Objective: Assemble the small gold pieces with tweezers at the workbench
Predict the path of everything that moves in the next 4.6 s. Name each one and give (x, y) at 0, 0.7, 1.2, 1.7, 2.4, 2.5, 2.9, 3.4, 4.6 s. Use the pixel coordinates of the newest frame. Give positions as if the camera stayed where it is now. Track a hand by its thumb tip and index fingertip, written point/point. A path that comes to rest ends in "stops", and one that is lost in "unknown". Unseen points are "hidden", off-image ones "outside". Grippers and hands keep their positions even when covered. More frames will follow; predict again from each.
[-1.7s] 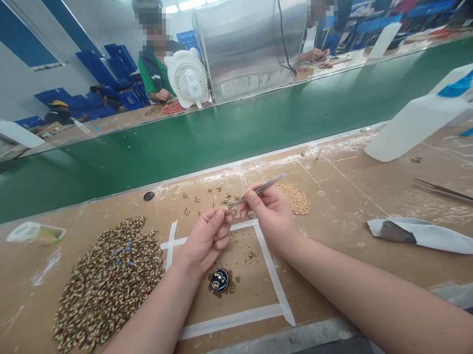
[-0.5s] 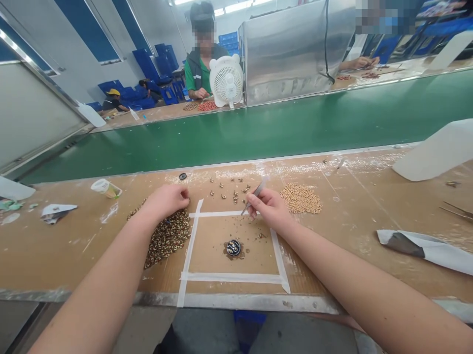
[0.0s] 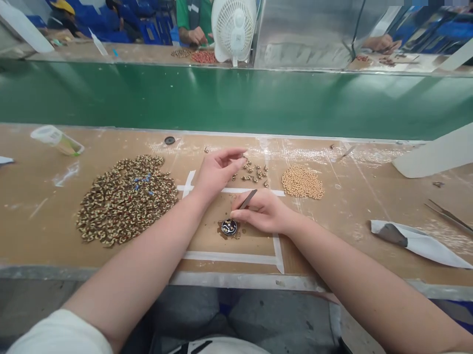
steel tweezers: (245, 204) (246, 209) (248, 204) (245, 208) (280, 164) (285, 157) (285, 156) (293, 155) (293, 156)
small gold piece: (246, 155) (251, 158) (252, 158) (251, 158) (255, 161) (256, 164) stops
left hand: (248, 161)/(247, 153) (251, 158)/(245, 158) (254, 159)/(249, 158) (252, 161)/(249, 158) (257, 165)/(255, 158) (259, 168)/(257, 160) (260, 171)/(249, 168) (257, 169)/(243, 168) (258, 169)/(244, 169)
right hand: (231, 216)/(234, 220) (232, 222)/(235, 223) (232, 218)/(236, 221) (231, 223)/(235, 224) (276, 157)/(273, 172) (284, 148)/(281, 163) (284, 146)/(282, 161) (285, 149)/(280, 160) (283, 148)/(278, 159)

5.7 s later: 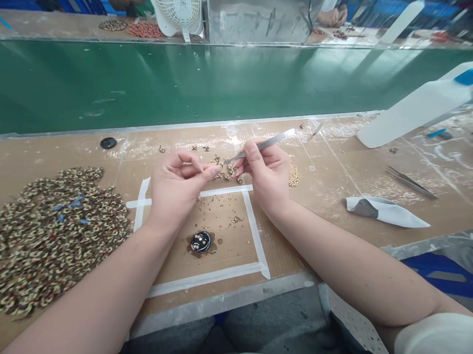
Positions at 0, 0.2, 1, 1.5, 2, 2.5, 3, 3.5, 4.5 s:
steel tweezers: (259, 147) (260, 147) (244, 151) (238, 154) (244, 148) (288, 121) (260, 141) (254, 149) (259, 140)
left hand: (220, 169)/(201, 170) (219, 168)/(199, 171) (172, 134)/(169, 143) (96, 156)/(96, 167) (141, 223)/(140, 226) (200, 180)/(201, 182) (199, 183)/(197, 189) (193, 191)/(191, 193) (211, 162)/(216, 163)
right hand: (246, 139)/(242, 155) (246, 139)/(242, 153) (224, 154)/(231, 169) (224, 157)/(228, 169) (237, 142)/(233, 159) (283, 112)/(281, 136) (253, 135)/(270, 152) (245, 145)/(263, 159) (252, 135)/(257, 156)

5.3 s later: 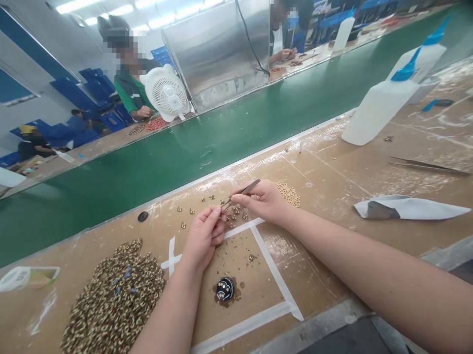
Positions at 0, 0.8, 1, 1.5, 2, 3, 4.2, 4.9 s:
steel tweezers: (241, 194) (244, 188) (243, 191) (244, 189) (244, 190) (243, 191) (233, 269) (232, 271)
left hand: (223, 206)/(226, 214) (219, 207)/(220, 212) (218, 209)/(218, 218) (222, 208)/(222, 219) (219, 208)/(220, 218) (218, 206)/(223, 215) (218, 204)/(222, 202) (227, 208)/(227, 203)
right hand: (231, 199)/(229, 202) (235, 191)/(233, 196) (234, 192)/(234, 200) (236, 190)/(235, 199) (234, 195)/(235, 200) (234, 193)/(236, 202) (224, 292)/(227, 289) (222, 294)/(227, 290)

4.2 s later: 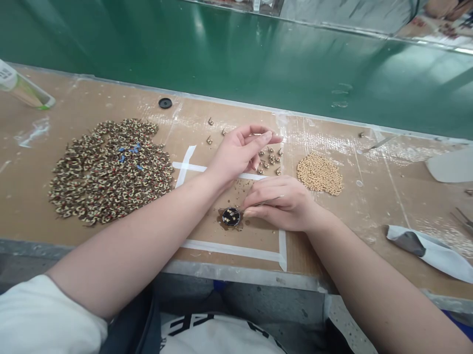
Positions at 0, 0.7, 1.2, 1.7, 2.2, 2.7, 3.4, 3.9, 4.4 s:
steel tweezers: (260, 203) (260, 204) (258, 205) (289, 174) (321, 136) (331, 133) (270, 166) (318, 144) (326, 135)
small gold piece: hidden hidden hidden (280, 139) (282, 146) (282, 150) (259, 123) (270, 137) (280, 148)
left hand: (272, 133)/(274, 134) (281, 144)/(281, 138) (282, 144)/(280, 140) (283, 145)/(279, 139) (283, 148)/(275, 145) (285, 152)/(268, 145) (259, 124)/(238, 124) (269, 138)/(250, 135) (277, 152)/(261, 148)
right hand: (242, 216)/(244, 215) (241, 216)/(244, 215) (241, 217)/(243, 216) (275, 175)/(268, 185) (332, 118)/(318, 144) (336, 119)/(313, 144) (257, 166)/(263, 181) (312, 133)/(296, 153) (330, 122)/(308, 144)

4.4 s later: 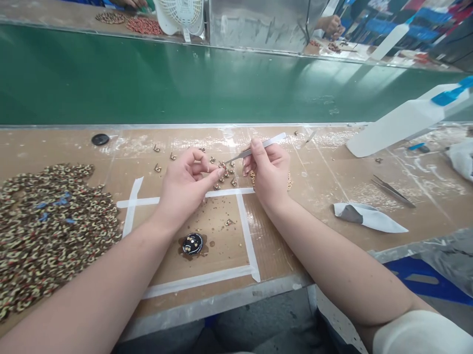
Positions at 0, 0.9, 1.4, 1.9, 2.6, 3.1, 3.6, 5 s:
steel tweezers: (256, 148) (254, 150) (254, 149) (270, 133) (264, 140) (262, 140) (254, 162) (254, 154)
left hand: (222, 170)/(206, 170) (223, 171)/(203, 171) (220, 171)/(193, 176) (219, 171)/(198, 170) (218, 157)/(213, 154) (208, 159)/(208, 169) (221, 162)/(221, 179) (224, 165)/(222, 180)
right hand: (253, 138)/(246, 158) (253, 137)/(245, 159) (253, 137)/(247, 165) (277, 120)/(260, 136) (256, 134)/(266, 150) (255, 135)/(264, 150) (234, 168)/(231, 171) (242, 150)/(236, 163)

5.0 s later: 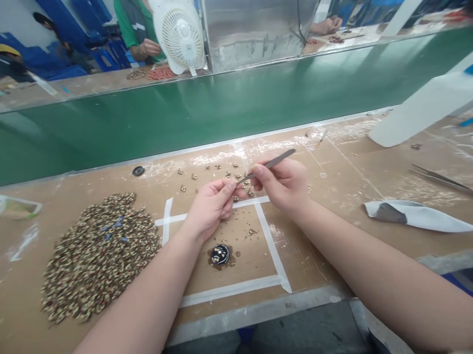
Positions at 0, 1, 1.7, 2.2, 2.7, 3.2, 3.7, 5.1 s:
steel tweezers: (266, 166) (244, 202) (229, 240) (236, 228) (257, 179) (248, 196) (242, 201) (260, 167)
small gold piece: hidden hidden (227, 177) (232, 184) (233, 188) (232, 187) (234, 190) (239, 195)
left hand: (241, 178)/(241, 192) (156, 203)/(150, 205) (228, 181)/(232, 173) (235, 186)/(236, 182) (236, 191)/(232, 179) (234, 189)/(224, 180) (235, 191)/(227, 182) (241, 200)/(235, 191)
right hand: (254, 165)/(251, 176) (229, 210)/(234, 220) (216, 257)/(225, 254) (222, 240)/(232, 242) (244, 183)/(248, 195) (233, 205)/(240, 211) (231, 213)/(238, 214) (251, 160)/(257, 177)

